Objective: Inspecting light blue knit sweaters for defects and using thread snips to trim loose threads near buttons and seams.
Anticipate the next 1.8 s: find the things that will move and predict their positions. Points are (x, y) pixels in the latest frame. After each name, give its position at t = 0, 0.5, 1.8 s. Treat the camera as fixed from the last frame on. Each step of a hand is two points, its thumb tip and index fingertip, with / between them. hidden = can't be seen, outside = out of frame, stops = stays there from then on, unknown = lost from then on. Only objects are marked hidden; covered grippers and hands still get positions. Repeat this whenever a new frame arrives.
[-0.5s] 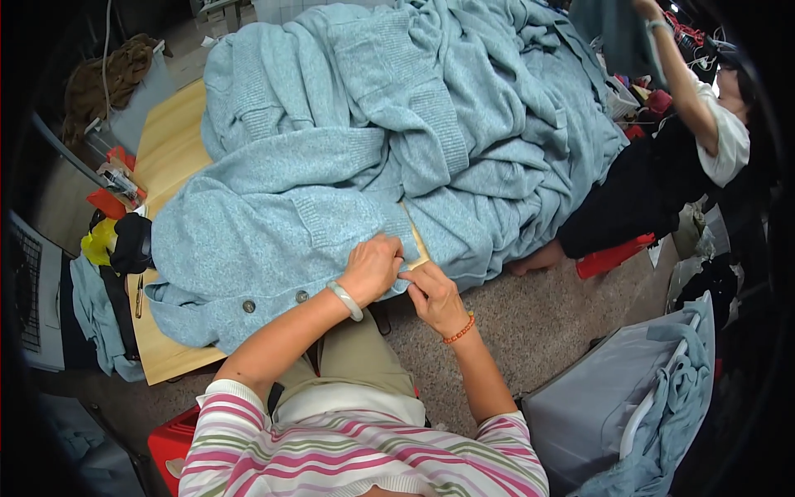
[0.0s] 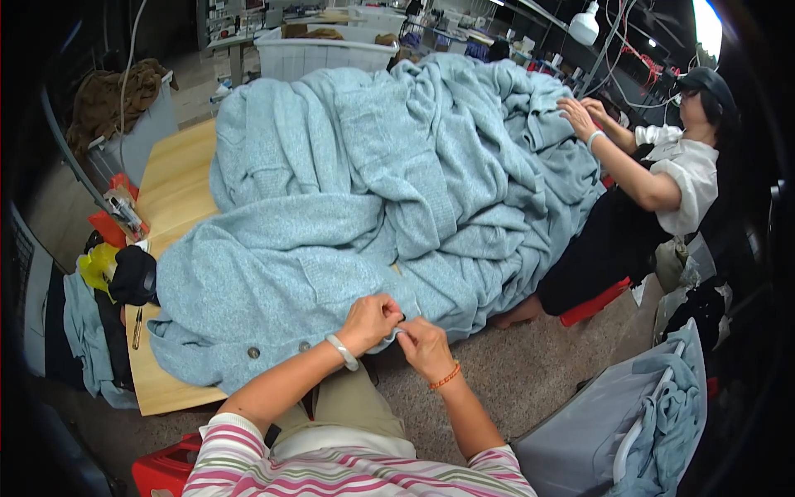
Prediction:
light blue buttoned knit cardigan: (271, 296) (270, 293) (299, 304)
left hand: (398, 315)/(392, 315) (401, 315)/(398, 317) (229, 357)/(202, 329)
right hand: (402, 334)/(401, 326) (402, 329)/(406, 310) (487, 297)/(488, 294)

